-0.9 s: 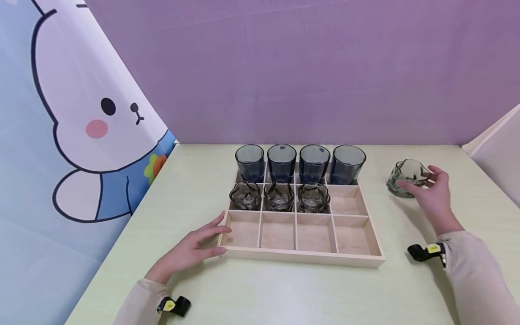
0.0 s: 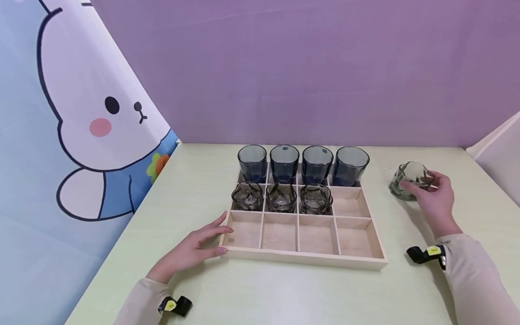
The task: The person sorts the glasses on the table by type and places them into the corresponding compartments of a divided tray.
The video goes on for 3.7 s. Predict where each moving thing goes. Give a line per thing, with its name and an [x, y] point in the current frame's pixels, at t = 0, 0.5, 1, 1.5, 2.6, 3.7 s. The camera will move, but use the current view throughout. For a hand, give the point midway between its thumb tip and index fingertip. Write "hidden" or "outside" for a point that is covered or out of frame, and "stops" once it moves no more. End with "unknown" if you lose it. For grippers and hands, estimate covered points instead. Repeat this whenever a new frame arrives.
short faceted green-gray glass: [409, 181] [406, 179] [402, 182] [392, 185] [365, 192] hidden
right hand: [412, 176] [410, 175] [406, 178] [395, 183] [367, 191] unknown

